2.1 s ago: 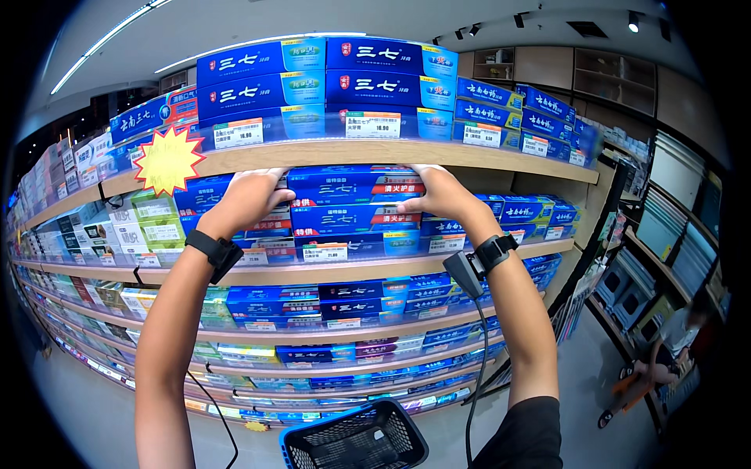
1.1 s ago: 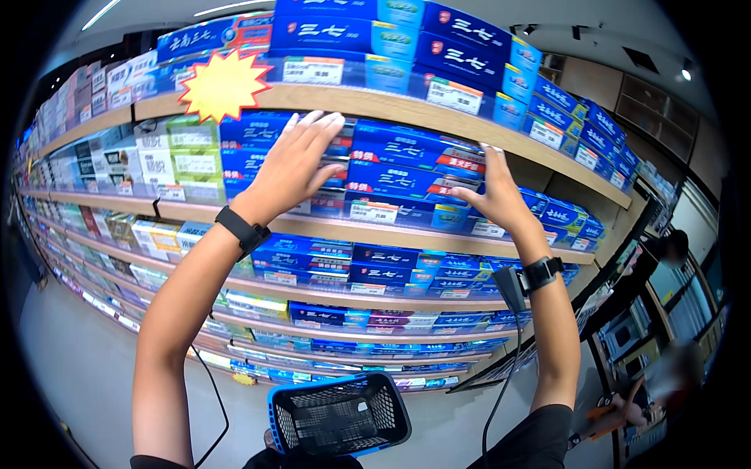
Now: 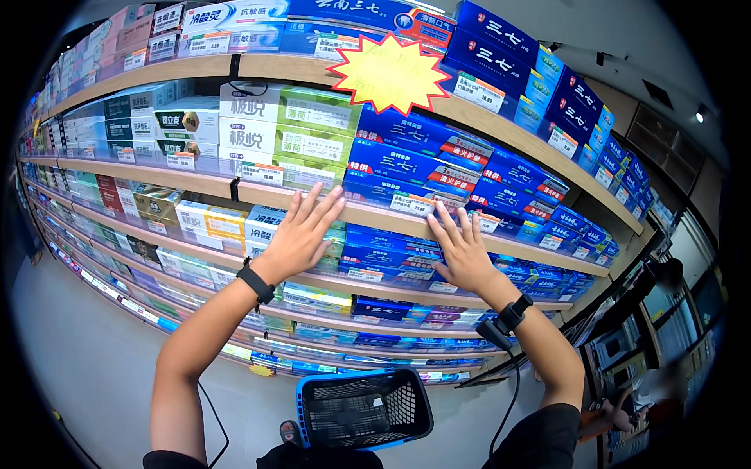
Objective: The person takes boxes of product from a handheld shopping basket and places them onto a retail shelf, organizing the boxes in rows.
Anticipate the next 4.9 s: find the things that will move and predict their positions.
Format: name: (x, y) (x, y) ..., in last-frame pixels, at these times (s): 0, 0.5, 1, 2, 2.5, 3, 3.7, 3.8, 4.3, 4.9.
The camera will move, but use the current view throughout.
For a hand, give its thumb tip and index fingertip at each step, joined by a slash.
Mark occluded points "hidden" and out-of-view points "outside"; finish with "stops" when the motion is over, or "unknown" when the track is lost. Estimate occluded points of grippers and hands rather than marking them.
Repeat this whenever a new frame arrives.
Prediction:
left hand: (327, 241)/(341, 201) (305, 237)/(316, 201) (309, 220)/(320, 198) (311, 258)/(321, 236) (299, 257)/(305, 216) (298, 250)/(305, 210) stops
right hand: (437, 264)/(432, 218) (397, 255)/(395, 209) (391, 238)/(396, 207) (363, 260)/(366, 240) (337, 267)/(345, 219) (338, 262)/(348, 224) (345, 259)/(354, 215) stops

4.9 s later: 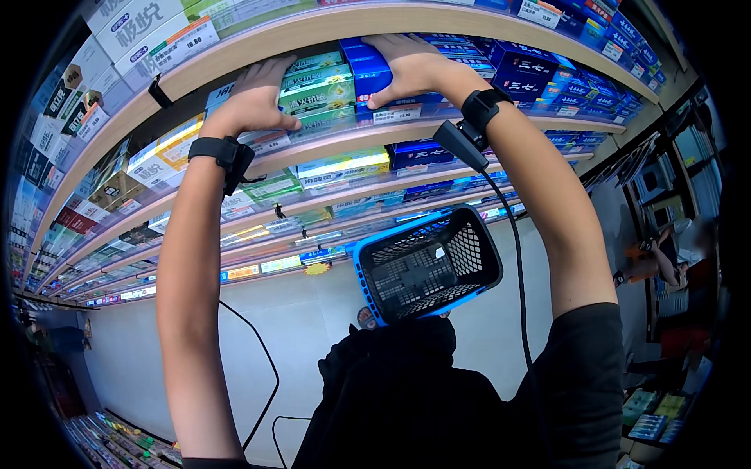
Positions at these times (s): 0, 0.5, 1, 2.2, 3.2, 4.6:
left hand: (293, 124)/(292, 55) (286, 125)/(281, 58) (276, 126)/(272, 64) (280, 124)/(279, 53) (270, 153)/(264, 85) (180, 328)/(164, 312)
right hand: (372, 106)/(368, 38) (364, 111)/(357, 40) (321, 35)/(336, 17) (334, 29)/(345, 19) (344, 39)/(356, 30) (274, 396)/(272, 372)

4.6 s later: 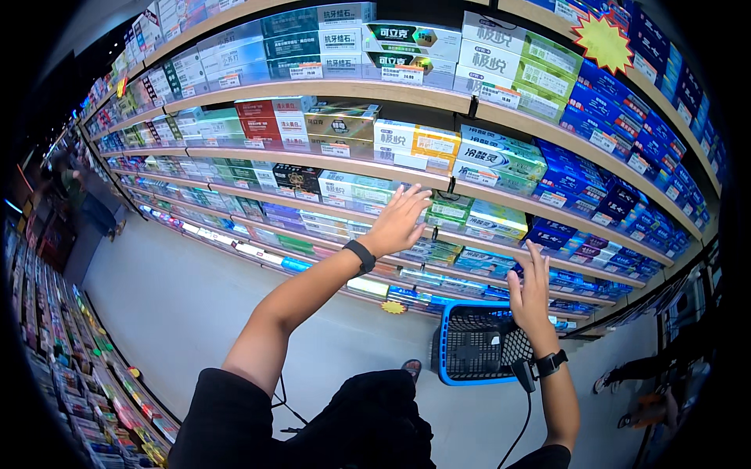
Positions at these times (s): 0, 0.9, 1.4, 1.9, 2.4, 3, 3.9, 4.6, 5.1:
shiny gold toothpaste box: (340, 121) (340, 121) (348, 108) (350, 115) (350, 113) (349, 115) (352, 107) (357, 106) (348, 105)
left hand: (423, 224)/(431, 203) (308, 117)/(310, 87) (339, 101)/(344, 79) (346, 108)/(351, 86) (347, 108)/(353, 87) (346, 108)/(353, 86) (349, 111)/(351, 80) (351, 97)/(337, 80) (345, 97)/(331, 71)
right hand: (514, 271)/(517, 257) (353, 87)/(367, 89) (372, 85)/(383, 83) unknown

